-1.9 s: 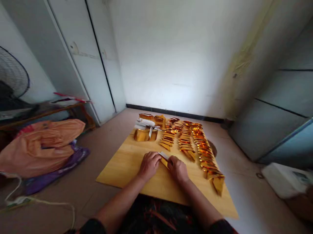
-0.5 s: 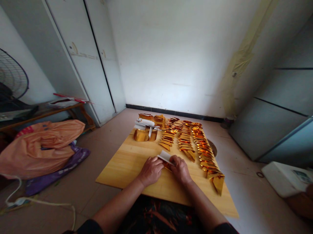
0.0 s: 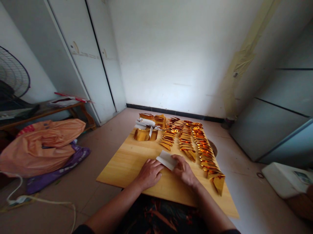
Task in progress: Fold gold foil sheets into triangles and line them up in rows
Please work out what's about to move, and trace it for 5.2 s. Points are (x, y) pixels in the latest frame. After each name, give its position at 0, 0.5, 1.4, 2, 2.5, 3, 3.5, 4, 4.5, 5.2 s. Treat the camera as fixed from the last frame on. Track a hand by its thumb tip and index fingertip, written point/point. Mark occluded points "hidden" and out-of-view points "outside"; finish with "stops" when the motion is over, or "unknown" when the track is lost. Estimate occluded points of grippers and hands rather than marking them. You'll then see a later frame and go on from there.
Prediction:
left hand: (161, 174)/(166, 169) (160, 173)/(164, 172) (156, 171)/(159, 174) (162, 172)/(166, 168) (162, 166)/(165, 164) (159, 170)/(167, 162) (160, 172)/(168, 162) (164, 167)/(168, 160) (160, 165)/(167, 157) (158, 166)/(163, 167)
right hand: (175, 168)/(171, 157) (169, 164)/(170, 152) (169, 173)/(164, 166) (174, 163)/(171, 158) (173, 166)/(171, 157) (178, 162)/(171, 157) (175, 169)/(168, 163) (174, 166)/(169, 164) (172, 167)/(171, 167) (175, 170)/(171, 170)

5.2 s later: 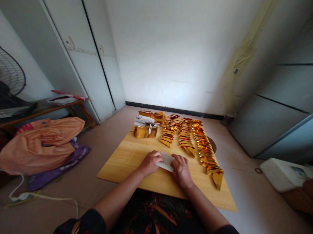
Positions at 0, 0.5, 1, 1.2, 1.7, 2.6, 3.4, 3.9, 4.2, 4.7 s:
left hand: (158, 163)/(163, 163) (155, 168)/(163, 165) (161, 170)/(162, 166) (160, 169)/(163, 165) (160, 170)/(160, 168) (159, 169)/(164, 166) (158, 168)/(163, 166) (158, 168)/(164, 166) (158, 162)/(162, 163) (160, 173)/(163, 161)
right hand: (175, 166)/(171, 167) (173, 171)/(170, 172) (173, 161)/(173, 152) (172, 161)/(170, 154) (165, 165)/(166, 166) (165, 166)/(166, 167) (170, 170)/(170, 170) (171, 174)/(168, 168) (168, 172)/(167, 171) (167, 175)/(165, 172)

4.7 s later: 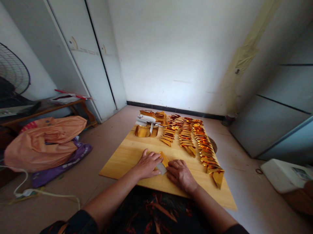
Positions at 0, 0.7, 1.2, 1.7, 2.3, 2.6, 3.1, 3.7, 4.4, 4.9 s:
gold foil sheet with white backing: (163, 163) (164, 160) (164, 159) (164, 158) stops
left hand: (161, 172)/(164, 160) (162, 169)/(163, 164) (164, 164)/(163, 167) (163, 167)/(165, 166) (160, 167)/(164, 166) (161, 168)/(165, 168) (161, 168)/(165, 168) (163, 163)/(164, 164) (161, 163)/(163, 163) (161, 165)/(162, 164)
right hand: (168, 173)/(166, 171) (168, 167)/(167, 168) (168, 169)/(166, 166) (168, 163)/(169, 166) (167, 161)/(169, 164) (167, 162)/(169, 164) (170, 162)/(169, 163) (173, 161)/(167, 162) (166, 168)/(164, 167) (166, 167)/(164, 167)

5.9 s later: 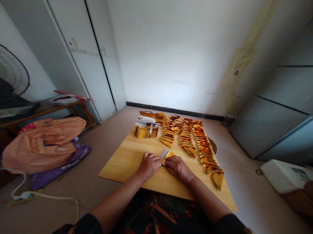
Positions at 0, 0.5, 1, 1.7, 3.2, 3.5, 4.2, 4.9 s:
left hand: (161, 162)/(161, 165) (158, 165)/(163, 165) (156, 166)/(161, 167) (156, 168)/(163, 165) (158, 168)/(162, 168) (162, 162)/(162, 164) stops
right hand: (166, 168)/(164, 165) (165, 164)/(164, 165) (165, 160)/(165, 164) (166, 161)/(166, 163) (171, 161)/(167, 161) (168, 161)/(167, 163) (168, 169)/(166, 169) (168, 166)/(167, 167)

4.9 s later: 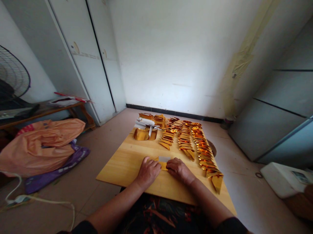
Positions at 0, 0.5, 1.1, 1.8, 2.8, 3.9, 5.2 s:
right hand: (167, 169)/(165, 170) (167, 170)/(164, 167) (166, 169)/(165, 171) (168, 162)/(167, 164) (171, 162)/(167, 162) (165, 173)/(162, 172) (163, 166)/(161, 167)

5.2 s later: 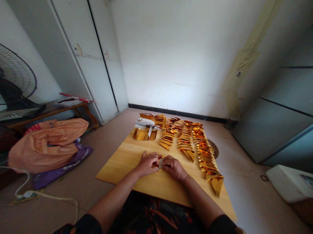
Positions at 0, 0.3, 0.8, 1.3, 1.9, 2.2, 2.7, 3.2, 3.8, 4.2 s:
left hand: (156, 168)/(158, 167) (157, 169)/(158, 167) (156, 167)/(159, 166) (157, 168)/(159, 168) (158, 168)/(159, 168) (159, 168)/(160, 168) (159, 173)/(165, 168) (157, 170)/(165, 165) (159, 165)/(161, 163) (159, 167)/(161, 167)
right hand: (163, 166)/(161, 167) (163, 165)/(161, 166) (161, 164)/(162, 165) (162, 164)/(162, 164) (167, 163)/(163, 161) (168, 162)/(164, 159) (168, 168)/(163, 165) (167, 167)/(165, 166) (167, 165)/(166, 167) (165, 167)/(165, 170)

